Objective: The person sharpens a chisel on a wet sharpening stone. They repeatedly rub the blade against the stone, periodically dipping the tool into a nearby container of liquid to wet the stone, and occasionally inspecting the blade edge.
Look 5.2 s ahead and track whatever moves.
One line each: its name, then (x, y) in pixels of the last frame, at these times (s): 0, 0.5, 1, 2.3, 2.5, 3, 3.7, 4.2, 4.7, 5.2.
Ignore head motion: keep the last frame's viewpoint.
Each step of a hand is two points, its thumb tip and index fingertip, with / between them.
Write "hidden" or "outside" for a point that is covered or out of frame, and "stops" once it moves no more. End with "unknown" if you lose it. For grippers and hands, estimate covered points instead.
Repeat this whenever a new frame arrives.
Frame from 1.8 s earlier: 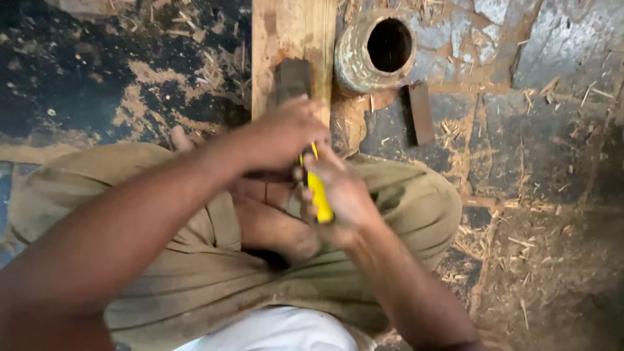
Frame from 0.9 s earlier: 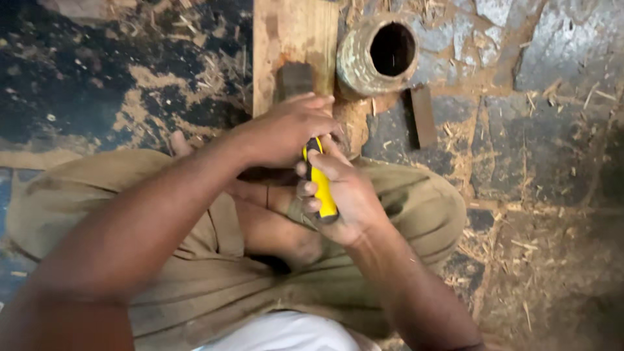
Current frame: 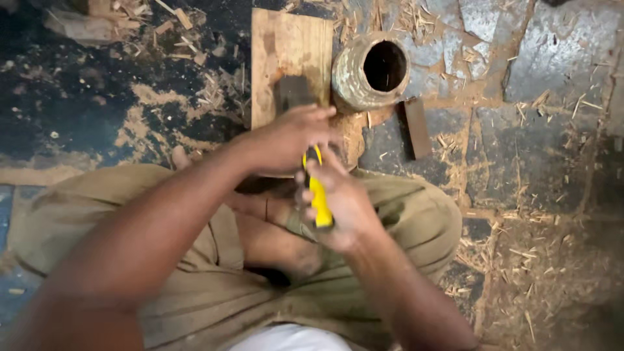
chisel with yellow and black handle: (312, 153) (312, 144) (304, 132) (310, 147) (315, 187) (318, 202) (311, 150) (308, 137) (294, 125) (287, 127)
left hand: (319, 157)/(334, 149) (312, 149)/(336, 132) (313, 135)/(328, 125) (323, 138)/(339, 132) (322, 169)/(336, 167) (324, 184)/(341, 175) (318, 149)/(333, 142) (320, 126)/(333, 125) (283, 65)/(275, 36) (270, 44)/(273, 61)
right hand: (313, 162)/(312, 140) (314, 157)/(312, 144) (310, 150)/(306, 137) (311, 148)/(311, 145) (315, 187)/(308, 178) (317, 204)/(313, 186) (314, 161)/(310, 144) (310, 141)/(305, 127) (292, 169)/(290, 129) (296, 171)/(283, 139)

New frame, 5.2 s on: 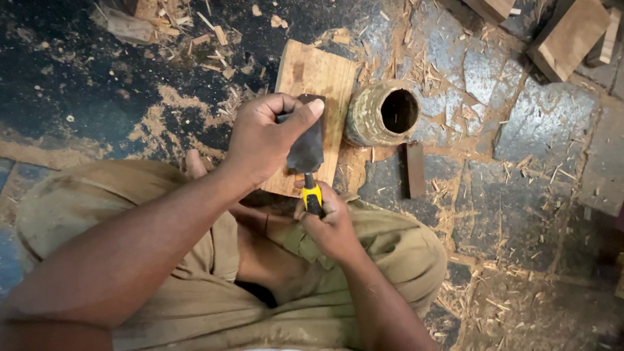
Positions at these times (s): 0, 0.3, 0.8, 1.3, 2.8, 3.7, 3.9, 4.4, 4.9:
chisel with yellow and black handle: (309, 176) (309, 176) (320, 171) (314, 172) (334, 176) (396, 128) (402, 131) (413, 199) (419, 200)
dark rectangular sharpening stone: (305, 135) (305, 135) (305, 135) (305, 135) (305, 135) (315, 164) stops
left hand: (316, 109)/(312, 122) (313, 105)/(312, 123) (309, 101)/(320, 107) (323, 110)/(320, 113) (295, 104)/(307, 111) (331, 200)/(304, 169) (318, 180)/(283, 153) (277, 143)/(264, 111) (256, 154)/(240, 141)
right hand: (306, 216)/(299, 185) (306, 216)/(300, 186) (312, 212)/(307, 181) (311, 210)/(304, 181) (337, 213)/(344, 190) (416, 139)/(420, 135) (414, 136)/(416, 131) (438, 240)/(447, 214) (407, 244)/(441, 233)

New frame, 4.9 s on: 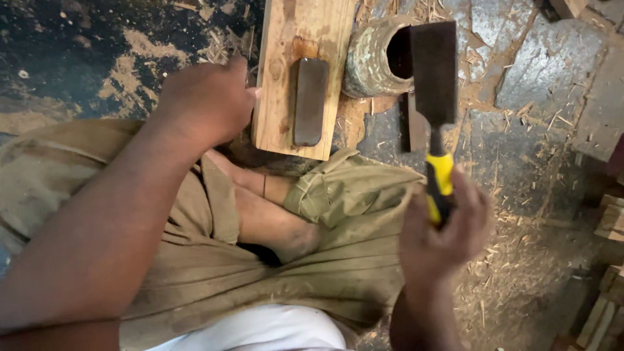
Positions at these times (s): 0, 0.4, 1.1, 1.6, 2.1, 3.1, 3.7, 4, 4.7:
chisel with yellow and black handle: (436, 135) (398, 173) (320, 202) (321, 200) (321, 208) (324, 180) (335, 141) (331, 210) (333, 143)
left hand: (254, 93)/(235, 78) (258, 90)/(237, 75) (321, 191)/(333, 162) (322, 192)/(336, 156) (322, 193)/(338, 162) (329, 168)/(346, 142) (334, 128)/(348, 102) (334, 193)/(348, 167) (332, 134)/(348, 107)
right hand: (420, 182)/(457, 168) (378, 213)/(407, 196) (318, 229)/(318, 196) (324, 204)/(319, 179) (322, 209)/(316, 183) (333, 188)/(328, 164) (339, 150)/(336, 126) (334, 216)/(331, 188) (338, 152)/(332, 128)

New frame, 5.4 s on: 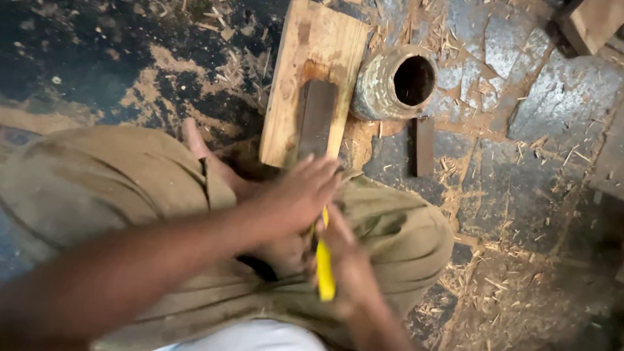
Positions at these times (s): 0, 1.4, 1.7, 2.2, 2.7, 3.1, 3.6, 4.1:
chisel with yellow and black handle: (320, 216) (319, 191) (320, 189) (321, 185) (322, 179) (317, 217) (320, 225) (322, 223)
left hand: (326, 196)/(341, 171) (322, 179)/(337, 162) (325, 177)/(342, 160) (325, 169)/(344, 152) (325, 165)/(347, 146) (317, 209)/(337, 181) (322, 211)/(344, 188) (321, 218)/(345, 186)
right hand: (325, 222)/(323, 197) (321, 200)/(317, 177) (324, 200)/(320, 179) (324, 196)/(318, 173) (325, 189)/(319, 173) (318, 220)/(315, 196) (322, 231)/(313, 209) (324, 230)/(319, 204)

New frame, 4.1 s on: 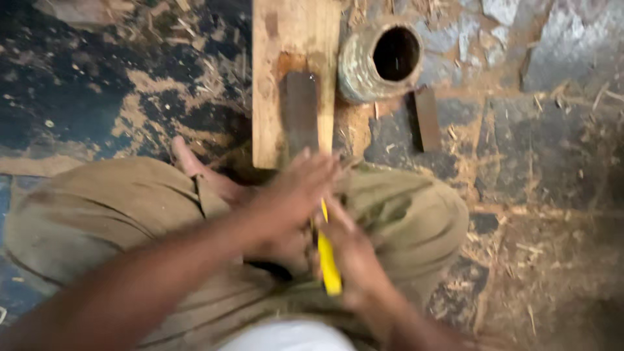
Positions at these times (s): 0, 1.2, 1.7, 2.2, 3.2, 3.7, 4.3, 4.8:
chisel with yellow and black handle: (319, 209) (333, 144) (330, 144) (328, 153) (327, 149) (327, 152) (330, 150) (323, 150)
left hand: (319, 204)/(339, 168) (328, 137)/(351, 105) (324, 144)/(349, 106) (329, 140)/(350, 111) (322, 140)/(344, 110) (325, 140)/(344, 107) (329, 143)/(352, 115) (321, 143)/(343, 112)
right hand: (319, 216)/(312, 190) (334, 152)/(327, 128) (333, 151)/(326, 126) (327, 159)/(320, 140) (330, 157)/(321, 137) (330, 161)/(325, 138) (333, 163)/(326, 140) (326, 159)/(320, 140)

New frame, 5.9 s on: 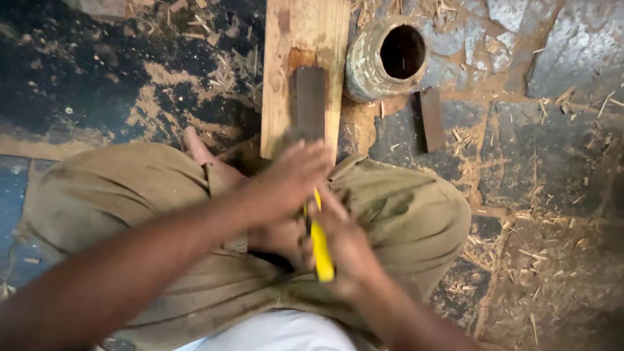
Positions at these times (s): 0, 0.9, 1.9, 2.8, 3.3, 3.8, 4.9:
chisel with yellow and black handle: (312, 199) (317, 145) (317, 137) (330, 142) (324, 133) (310, 71) (286, 82)
left hand: (317, 186)/(334, 162) (314, 144)/(339, 116) (316, 138)/(338, 112) (328, 136)/(352, 108) (324, 119)/(352, 93) (291, 17)/outside outside/(259, 13)
right hand: (315, 206)/(313, 181) (318, 153)/(312, 137) (316, 149)/(311, 125) (328, 147)/(326, 124) (324, 140)/(322, 117) (303, 117)/(313, 68) (286, 122)/(294, 77)

